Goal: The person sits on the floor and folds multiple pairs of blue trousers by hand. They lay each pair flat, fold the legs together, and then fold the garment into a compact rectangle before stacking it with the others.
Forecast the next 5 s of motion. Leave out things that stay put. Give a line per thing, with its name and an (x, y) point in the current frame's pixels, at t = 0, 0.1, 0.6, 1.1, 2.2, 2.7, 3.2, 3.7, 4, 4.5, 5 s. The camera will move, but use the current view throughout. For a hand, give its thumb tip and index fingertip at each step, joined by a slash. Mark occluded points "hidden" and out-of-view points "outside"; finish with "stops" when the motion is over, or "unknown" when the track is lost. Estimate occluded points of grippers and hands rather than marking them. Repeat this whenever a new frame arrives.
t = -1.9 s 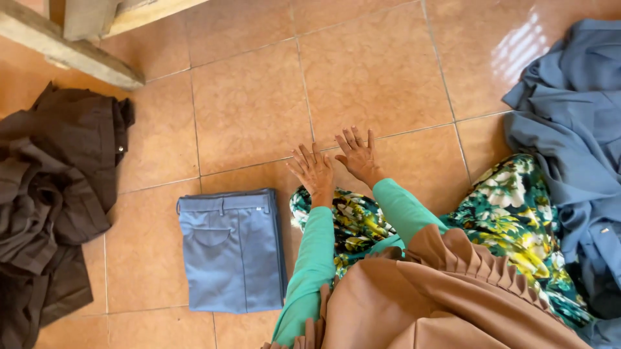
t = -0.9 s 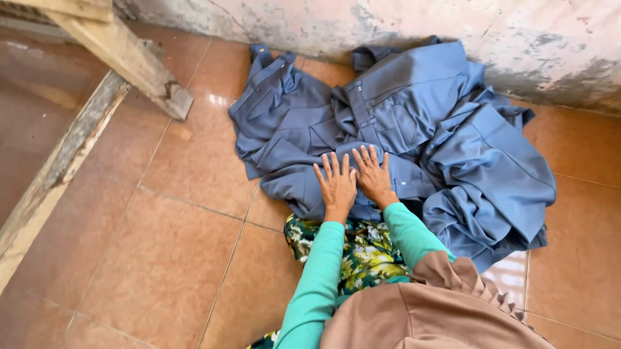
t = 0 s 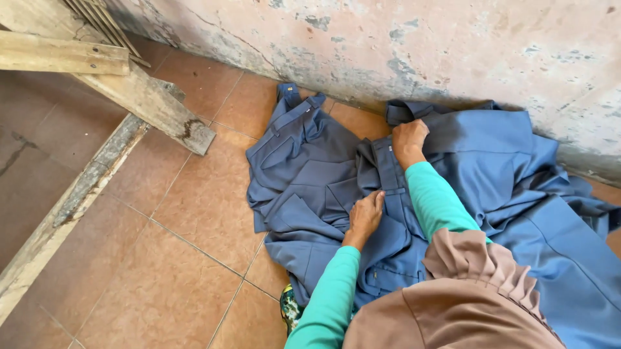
blue trousers: (461, 155) (462, 154) (447, 158) (396, 183) (316, 242) (330, 255) (337, 246) (244, 258) (191, 316) outside outside
left hand: (382, 193)/(384, 193) (379, 189)/(381, 188) (380, 190)/(375, 167) (300, 208)/(304, 192) (240, 286)/(234, 271) (247, 280)/(249, 272) (239, 253)/(235, 256) (136, 326)/(140, 331) outside outside outside
right hand: (404, 134)/(407, 136) (404, 132)/(407, 129) (389, 169)/(382, 167) (400, 196)/(396, 185) (258, 249)/(257, 249) (284, 284)/(272, 287) (338, 273)/(338, 271) (264, 273)/(269, 270) (232, 333)/(236, 331) (193, 319)/(199, 316) (226, 263)/(229, 267)

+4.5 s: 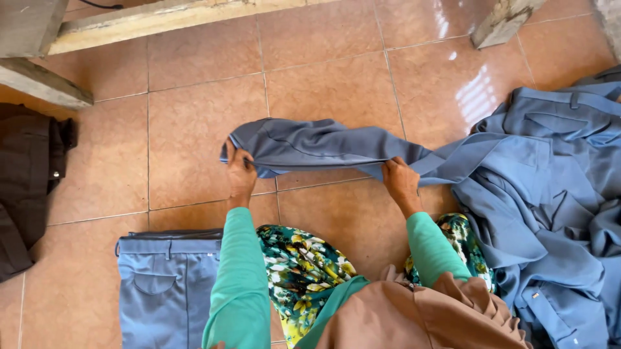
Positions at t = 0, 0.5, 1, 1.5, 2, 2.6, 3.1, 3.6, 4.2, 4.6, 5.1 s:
blue trousers: (354, 147) (372, 149) (324, 126) (322, 171) (294, 170) (277, 183) (278, 179) (287, 175) (311, 168) stops
left hand: (247, 161)/(247, 162) (304, 157)/(302, 153) (258, 130)/(256, 119) (306, 193)/(323, 215) (237, 175)/(249, 179) (282, 201)/(281, 183) (272, 192)/(279, 189) (267, 177)/(268, 174) (301, 206)/(306, 200) (323, 201)/(323, 214) (299, 193)/(298, 198)
right hand: (383, 164)/(387, 167) (473, 163)/(471, 168) (416, 161)/(419, 163) (330, 193)/(334, 197) (375, 193)/(375, 197) (370, 184)/(366, 164) (378, 175)/(382, 174) (389, 155)/(384, 148) (424, 193)/(417, 190) (423, 193)/(432, 181) (423, 186)/(431, 188)

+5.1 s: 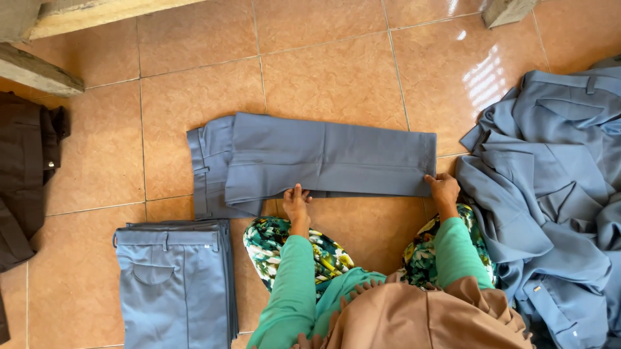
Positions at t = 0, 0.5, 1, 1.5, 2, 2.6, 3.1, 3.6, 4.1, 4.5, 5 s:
blue trousers: (310, 160) (310, 163) (312, 162) (345, 171) (323, 170) (332, 166) (362, 168) (353, 170) (359, 173) (307, 191) (357, 168)
left hand: (298, 184)/(297, 189) (309, 196)/(310, 200) (326, 182)/(320, 171) (417, 192)/(419, 197) (327, 184)/(321, 180) (339, 195)/(337, 184) (344, 173)/(356, 174) (312, 192)/(298, 186) (336, 201)/(319, 202) (306, 199)/(291, 196) (352, 211)/(354, 234)
right hand: (427, 176)/(435, 177) (424, 176)/(444, 174) (433, 161)/(441, 149) (466, 151)/(479, 118) (388, 177)/(391, 165) (440, 172)/(444, 157) (373, 168)/(380, 143) (368, 211)/(377, 188) (376, 227)/(383, 192) (360, 226)/(351, 210) (376, 201)/(381, 204)

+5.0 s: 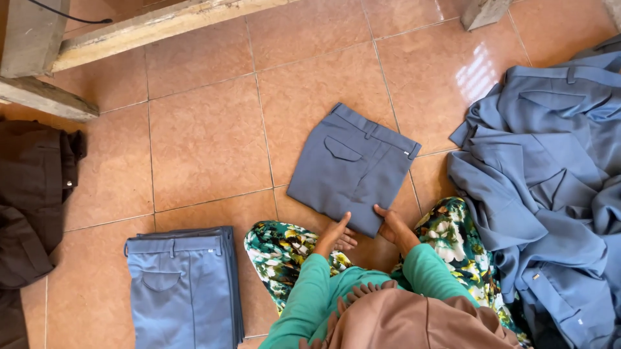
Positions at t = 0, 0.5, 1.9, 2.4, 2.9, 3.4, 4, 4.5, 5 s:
blue trousers: (352, 170) (350, 181) (183, 297) stops
left hand: (349, 212)/(354, 235) (347, 212)/(331, 208) outside outside (201, 285)/(179, 284) (225, 230)/(206, 223) (311, 182)/(298, 168) (435, 184)/(429, 164) (602, 292)/(619, 273)
right hand: (371, 200)/(378, 203) (384, 177)/(391, 178) (218, 263)/(221, 239) (223, 230)/(212, 220) (211, 280)/(194, 263) (241, 226)/(233, 203) (321, 186)/(326, 162) (444, 184)/(463, 163) (607, 283)/outside

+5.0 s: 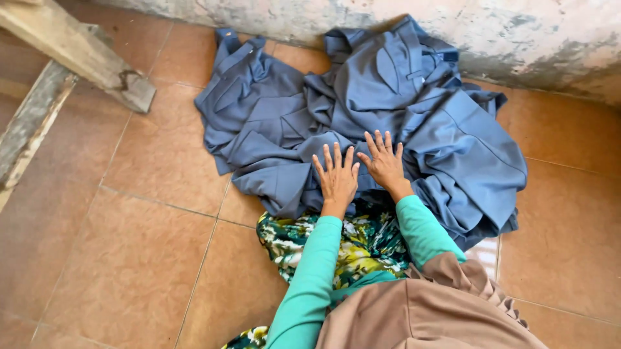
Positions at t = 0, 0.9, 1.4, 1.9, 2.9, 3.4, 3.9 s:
blue trousers: (466, 170) (449, 156) (378, 124) (373, 111) (345, 121) (308, 138) (302, 163)
left hand: (358, 165)/(351, 148) (396, 191)/(396, 186) (272, 147)/(261, 146) (304, 192)/(309, 174) (300, 222)/(287, 198) (252, 234)/(254, 235) (242, 237)/(239, 236)
right hand: (359, 155)/(366, 134) (444, 126)/(444, 118) (396, 114)/(394, 90) (378, 118)/(364, 109) (335, 157)/(325, 154) (256, 101)/(254, 97) (219, 184)/(216, 180)

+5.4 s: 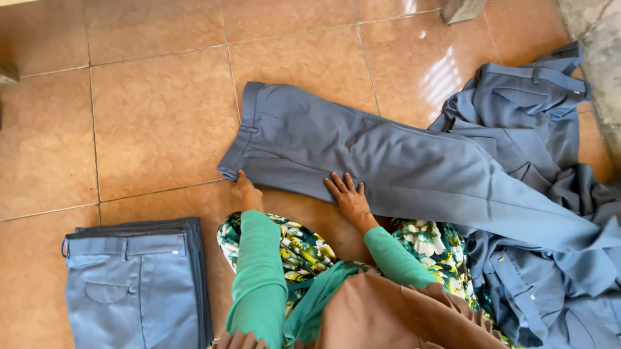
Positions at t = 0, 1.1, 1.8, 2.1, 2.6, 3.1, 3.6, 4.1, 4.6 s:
blue trousers: (398, 165) (372, 165) (367, 155) (368, 150) (366, 153) (385, 155) (374, 157) (287, 157) (277, 158)
left hand: (239, 169)/(232, 177) (317, 117)/(321, 109) (325, 100)/(321, 100) (324, 95)/(320, 97) (322, 97)/(318, 96) (339, 183)/(337, 199) (285, 160)/(277, 177) (228, 199)/(212, 185) (282, 175)/(276, 193)
right hand: (344, 198)/(327, 180) (405, 140)/(408, 130) (413, 127)/(419, 127) (415, 121)/(419, 122) (398, 134)/(402, 124) (345, 184)/(349, 184) (352, 196)/(345, 181) (330, 190)/(323, 178) (357, 177)/(357, 167)

